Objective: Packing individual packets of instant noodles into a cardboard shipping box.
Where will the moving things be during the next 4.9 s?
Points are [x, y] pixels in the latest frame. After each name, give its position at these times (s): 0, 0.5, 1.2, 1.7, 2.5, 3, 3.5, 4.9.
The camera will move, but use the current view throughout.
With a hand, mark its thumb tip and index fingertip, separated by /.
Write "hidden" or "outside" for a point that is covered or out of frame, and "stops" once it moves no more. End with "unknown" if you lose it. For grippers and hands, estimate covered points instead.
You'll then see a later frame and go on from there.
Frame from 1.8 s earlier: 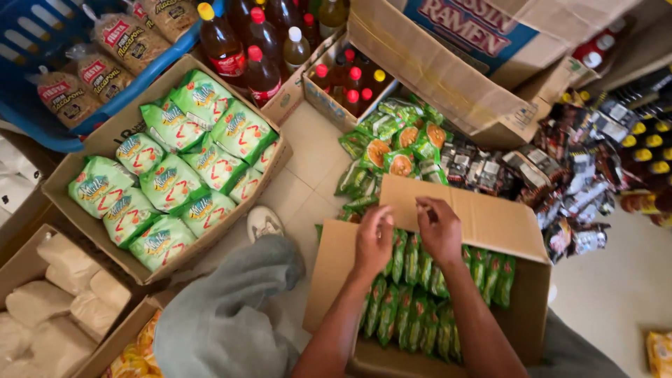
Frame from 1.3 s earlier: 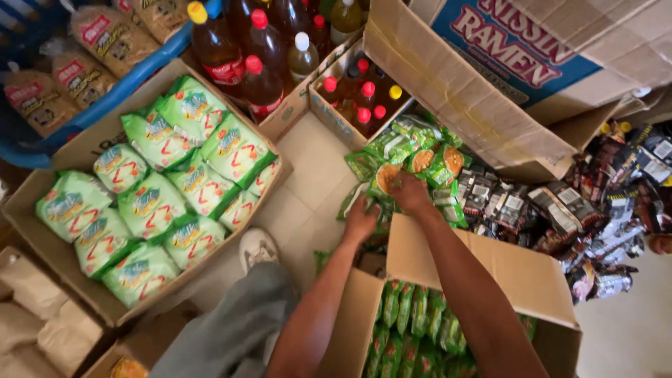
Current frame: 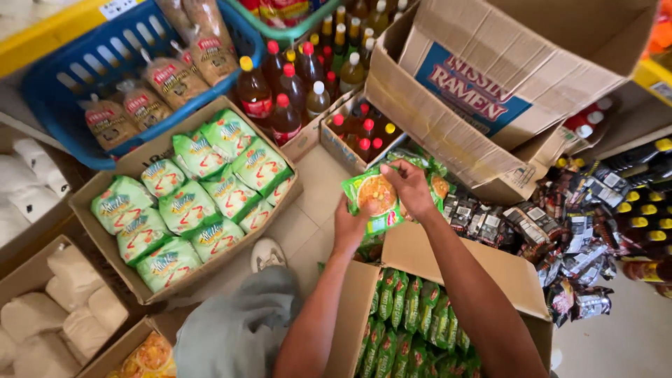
green instant noodle packet: [374, 200] [413, 238] [524, 316] [547, 376] [490, 368] [490, 366] [483, 361] hidden
left hand: [374, 202]/[364, 188] [403, 230]/[405, 219] [502, 337]/[493, 300] outside/[502, 361] outside outside outside [343, 213]/[346, 211]
right hand: [383, 169]/[384, 174] [469, 185]/[460, 194] [492, 353]/[520, 321] outside/[529, 376] [460, 371]/[467, 373] [458, 372]/[462, 362] [468, 371]/[475, 369] [368, 202]/[367, 195]

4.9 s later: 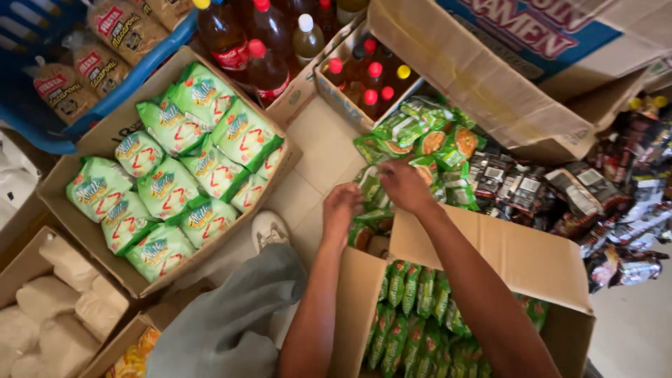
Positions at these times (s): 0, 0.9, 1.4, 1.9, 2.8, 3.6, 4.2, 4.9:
green instant noodle packet: [370, 187] [360, 174] [406, 217] [465, 264] [538, 332] outside [521, 341] [540, 349]
left hand: [351, 192]/[355, 188] [342, 169]/[342, 166] [360, 195]/[368, 193] [442, 276]/[440, 255] [511, 322]/[507, 296] outside outside/[516, 372] outside/[501, 367]
right hand: [381, 177]/[380, 168] [377, 173]/[385, 148] [456, 183]/[446, 192] [523, 280]/[515, 270] outside/[576, 360] outside [522, 356]/[522, 355] [510, 358]/[527, 349]

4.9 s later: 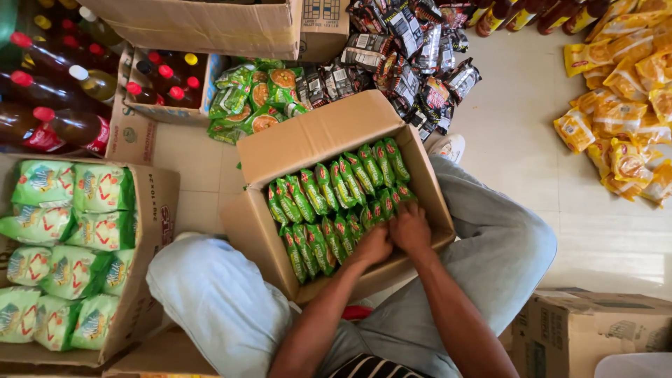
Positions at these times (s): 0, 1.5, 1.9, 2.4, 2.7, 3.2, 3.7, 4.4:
green instant noodle packet: [405, 196] [399, 210] [399, 211] [402, 197] hidden hidden hidden hidden
green instant noodle packet: [265, 122] [265, 122] [265, 122] [265, 122] [265, 122] [265, 122] [260, 146] [200, 135]
left hand: [391, 241]/[394, 230] [384, 239]/[382, 231] [381, 238]/[380, 232] [371, 227]/[372, 221] [343, 208]/[345, 202] [224, 158]/[223, 149] [253, 161]/[253, 165] [193, 135]/[197, 135]
right hand: [391, 219]/[399, 204] [397, 221]/[398, 204] [400, 219]/[396, 207] [397, 201]/[406, 194] [376, 186]/[378, 171] [269, 136]/[261, 127] [262, 151]/[255, 139] [213, 119]/[196, 111]

